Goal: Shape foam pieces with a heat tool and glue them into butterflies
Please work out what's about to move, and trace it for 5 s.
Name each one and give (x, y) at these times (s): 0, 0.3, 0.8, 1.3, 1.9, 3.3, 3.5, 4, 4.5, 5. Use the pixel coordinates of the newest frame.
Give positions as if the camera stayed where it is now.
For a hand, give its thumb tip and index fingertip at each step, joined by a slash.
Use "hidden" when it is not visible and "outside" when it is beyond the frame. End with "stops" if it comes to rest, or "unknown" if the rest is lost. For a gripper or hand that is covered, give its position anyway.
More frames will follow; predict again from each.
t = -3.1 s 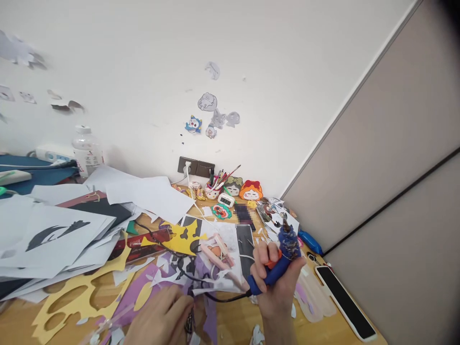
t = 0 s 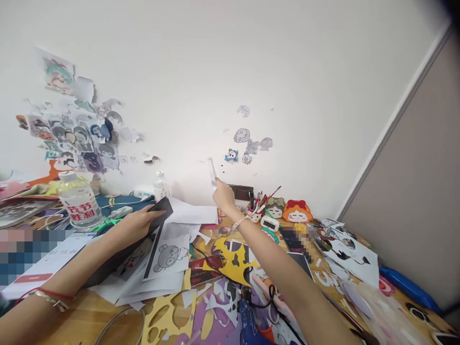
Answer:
flat black sheet: (158, 212) (154, 191) (175, 184) (176, 186) (184, 174) (183, 189) (178, 186) (161, 171) (172, 196) (164, 197)
white sheets with line drawings: (170, 255) (170, 255) (170, 255) (170, 255) (185, 194) (189, 227) (199, 208) (255, 147) (146, 293) (186, 276)
blank white paper sheet: (213, 174) (197, 254) (200, 249) (200, 249) (200, 249) (200, 249) (214, 239) hidden hidden hidden
yellow foam sheet with holes: (167, 312) (167, 312) (167, 312) (167, 312) (167, 312) (167, 312) (178, 253) (196, 232) (208, 218) (208, 218)
left hand: (152, 216)/(164, 211) (147, 197)/(160, 192) (157, 193)/(163, 203) (161, 195)/(178, 192) (170, 186)/(185, 181) (166, 198)/(183, 197) (161, 197)/(179, 194) (150, 175)/(166, 174) (156, 211)/(175, 204) (150, 215)/(168, 202)
right hand: (212, 194)/(210, 183) (201, 276)/(199, 262) (194, 230)/(184, 223) (186, 216)/(184, 212) (200, 189)/(197, 192) (190, 228)/(182, 232) (213, 203)/(208, 202) (255, 166)/(265, 153) (152, 321)/(153, 305) (187, 231)/(191, 226)

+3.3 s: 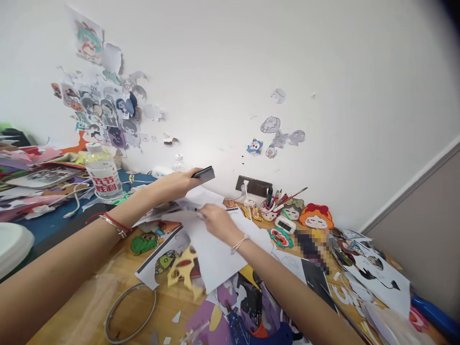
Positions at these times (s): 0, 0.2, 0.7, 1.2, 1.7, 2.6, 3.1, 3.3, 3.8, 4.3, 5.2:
flat black sheet: (203, 175) (199, 172) (183, 153) (193, 182) (184, 182) (174, 183) (172, 182) (171, 180) (173, 181) (196, 197) hidden
white sheets with line drawings: (205, 216) (219, 198) (297, 139) (158, 269) (194, 259) stops
blank white paper sheet: (226, 257) (236, 235) hidden hidden hidden hidden hidden hidden hidden hidden hidden
red and green foam butterfly: hidden hidden hidden hidden hidden hidden hidden hidden hidden (231, 188) (429, 323)
yellow foam sheet with holes: (185, 273) (199, 245) (217, 225) (229, 211) (229, 211) (229, 211) (229, 211) (229, 211) (229, 211) (229, 211) (242, 228)
left hand: (186, 183)/(202, 184) (182, 181)/(198, 180) (174, 156)/(189, 157) (176, 195)/(194, 190) (169, 198)/(187, 187) (162, 196)/(177, 185) (160, 193)/(175, 184) (159, 192)/(174, 182) (161, 194)/(176, 183) (183, 210)/(203, 200) (248, 223)/(249, 214)
right hand: (206, 217)/(198, 220) (234, 196)/(229, 193) (292, 161)/(307, 147) (165, 303)/(166, 285) (200, 218)/(204, 214) (202, 215)/(205, 209) stops

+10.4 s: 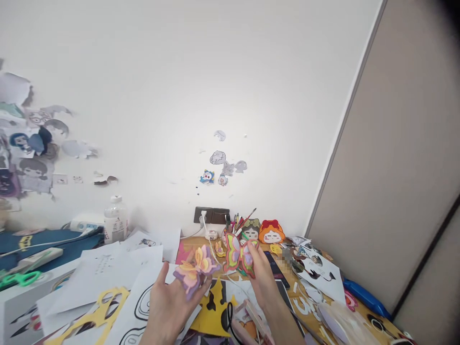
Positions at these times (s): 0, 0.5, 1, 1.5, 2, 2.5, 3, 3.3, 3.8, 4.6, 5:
blue hot glue gun: (180, 332) hidden hidden hidden hidden hidden outside (261, 283) (272, 241) (264, 249) (269, 248)
red and green foam butterfly: (203, 254) (188, 251) (192, 252) (196, 253) (200, 253) stops
purple and orange foam butterfly: (197, 270) (147, 262) (166, 276) (222, 261) (229, 280) (205, 269) (179, 267) (176, 261) (174, 257) (149, 262) (165, 266)
left hand: (174, 261)/(196, 258) (110, 256)/(150, 241) (170, 248)/(191, 239) (208, 262)/(216, 252) (216, 273)/(211, 266) (201, 268)/(201, 266) (174, 262)/(176, 262) (169, 259)/(171, 257) (156, 260)/(169, 248) (115, 268)/(153, 247) (156, 265)/(165, 255)

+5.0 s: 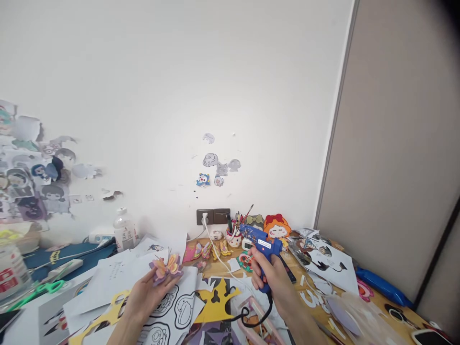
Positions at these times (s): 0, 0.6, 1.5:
blue hot glue gun: (262, 243) (273, 237) (297, 234)
purple and orange foam butterfly: (166, 268) (188, 240) (188, 258)
left hand: (158, 268)/(168, 259) (183, 230)/(181, 231) (219, 303)/(217, 287)
right hand: (252, 246)/(249, 258) (264, 241)/(260, 252) (285, 235)/(281, 245)

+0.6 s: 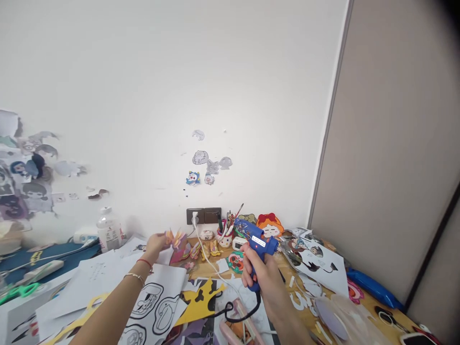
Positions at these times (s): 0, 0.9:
blue hot glue gun: (256, 238) (280, 235)
purple and orange foam butterfly: (175, 240) (172, 259)
left hand: (171, 229)/(169, 230) (202, 306)/(200, 289)
right hand: (245, 242)/(242, 253) (267, 235)/(263, 246)

